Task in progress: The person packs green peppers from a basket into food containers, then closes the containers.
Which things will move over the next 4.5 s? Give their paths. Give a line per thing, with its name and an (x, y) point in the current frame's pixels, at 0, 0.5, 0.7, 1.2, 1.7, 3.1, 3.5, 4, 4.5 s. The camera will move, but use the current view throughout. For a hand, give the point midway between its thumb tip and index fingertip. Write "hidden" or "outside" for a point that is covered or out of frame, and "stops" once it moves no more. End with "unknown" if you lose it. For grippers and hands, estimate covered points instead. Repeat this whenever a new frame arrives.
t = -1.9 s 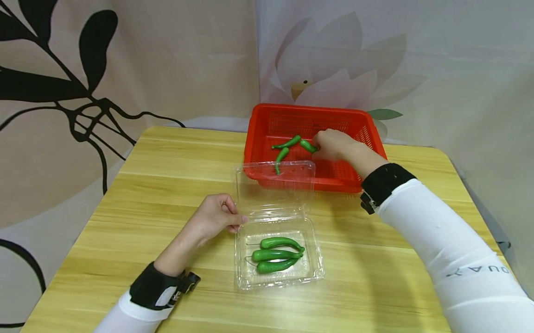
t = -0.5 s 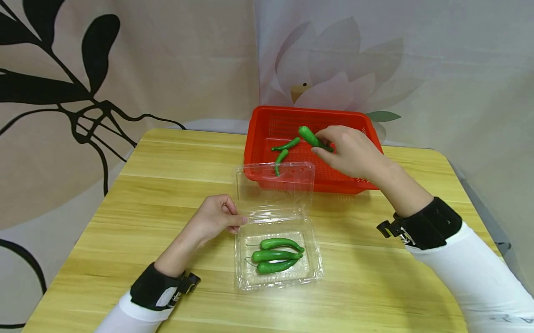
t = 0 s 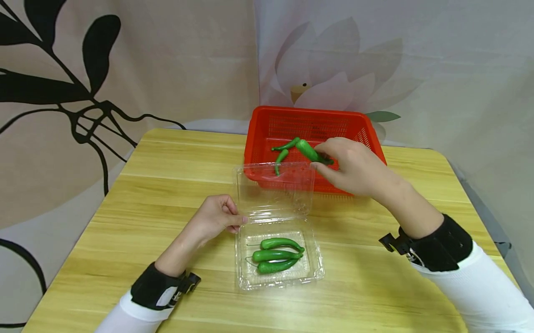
green pepper: (310, 153) (297, 185) (289, 201) (277, 235) (277, 242) (277, 246) (282, 246) stops
right hand: (310, 163) (297, 195) (288, 209) (281, 242) (284, 249) (279, 244) (279, 190) (284, 128) (281, 125)

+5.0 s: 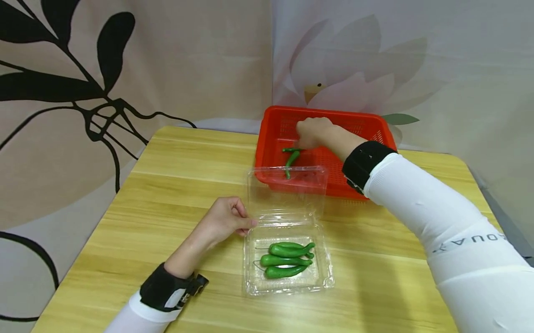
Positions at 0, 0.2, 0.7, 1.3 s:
green pepper: (290, 162) (290, 162) (289, 164) (302, 162)
right hand: (295, 145) (293, 147) (287, 155) (297, 161)

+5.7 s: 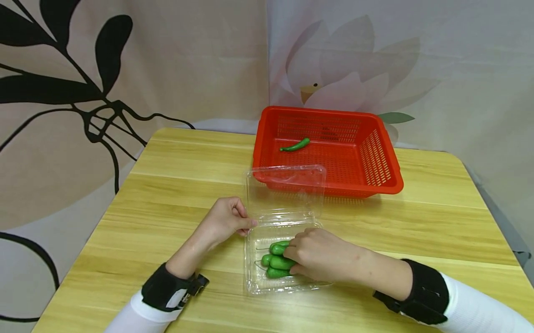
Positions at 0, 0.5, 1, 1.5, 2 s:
right hand: (289, 266) (288, 264) (293, 219) (297, 129) (300, 119)

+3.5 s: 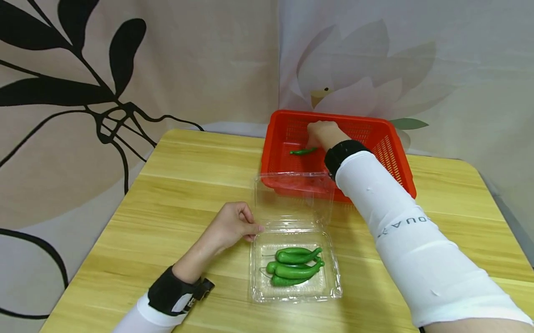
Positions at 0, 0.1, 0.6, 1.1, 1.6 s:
green pepper: (306, 151) (306, 151) (309, 153) (322, 148) (327, 137)
right hand: (306, 146) (305, 147) (306, 151) (316, 148) (322, 137)

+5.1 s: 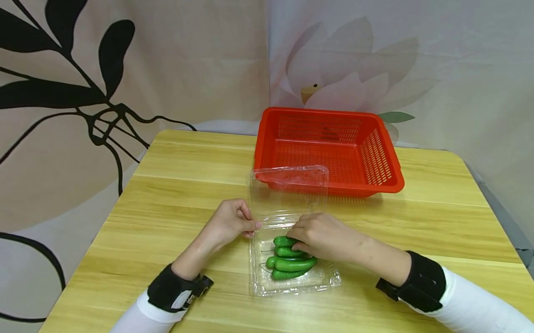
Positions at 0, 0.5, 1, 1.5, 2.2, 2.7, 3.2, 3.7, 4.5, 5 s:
green pepper: (290, 241) (292, 240) (339, 231) stops
clear plastic clamshell container: (293, 240) (293, 240) (293, 240) (299, 241) (312, 239) (314, 237) (316, 236) stops
left hand: (252, 224) (252, 223) (255, 222) (260, 221) (274, 219) (275, 215) (277, 214) (278, 211) stops
right hand: (286, 244) (288, 241) (297, 238) (327, 223) (346, 215) (348, 217) (361, 188) (362, 179) (366, 202) (368, 219)

